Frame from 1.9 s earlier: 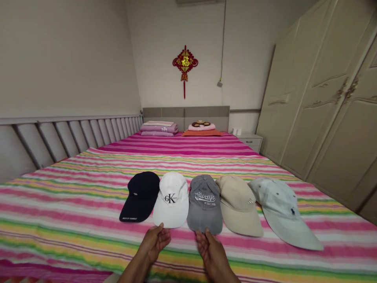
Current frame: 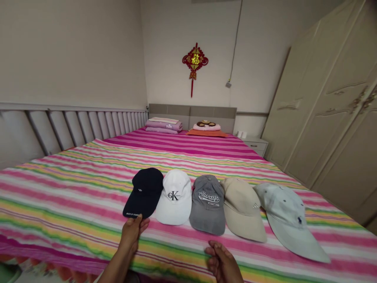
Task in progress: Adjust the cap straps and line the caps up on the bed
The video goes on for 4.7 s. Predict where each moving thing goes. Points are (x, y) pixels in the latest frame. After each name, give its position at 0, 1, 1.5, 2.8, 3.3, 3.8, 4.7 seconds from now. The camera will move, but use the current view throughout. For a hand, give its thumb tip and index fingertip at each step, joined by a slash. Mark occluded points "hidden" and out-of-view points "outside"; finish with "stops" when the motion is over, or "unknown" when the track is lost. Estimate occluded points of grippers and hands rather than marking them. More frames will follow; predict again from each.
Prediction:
dark navy baseball cap: (144, 192) (145, 192) (145, 192) (145, 192) (144, 196) (198, 255) outside
left hand: (143, 215)/(140, 217) (175, 249)/(163, 263) (154, 224)/(149, 202) (136, 218)/(134, 218) (138, 223)/(135, 212) (164, 280)/(170, 265) (199, 269)/(206, 250)
right hand: (213, 242)/(212, 243) (217, 254)/(231, 270) (248, 237)/(271, 214) unknown

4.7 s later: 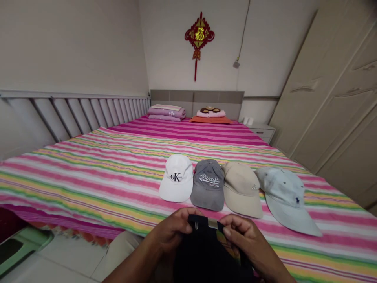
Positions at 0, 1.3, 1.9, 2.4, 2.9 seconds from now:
dark navy baseball cap: (207, 253) (204, 258) (198, 251) (160, 218) (136, 177)
left hand: (195, 233)/(202, 220) (201, 230)/(202, 226) (187, 220)/(192, 226) (139, 224)/(136, 215) (118, 183)/(112, 176)
right hand: (223, 226)/(219, 226) (212, 227)/(218, 239) (208, 237)/(206, 230) (211, 198)/(204, 200) (199, 212)/(197, 220)

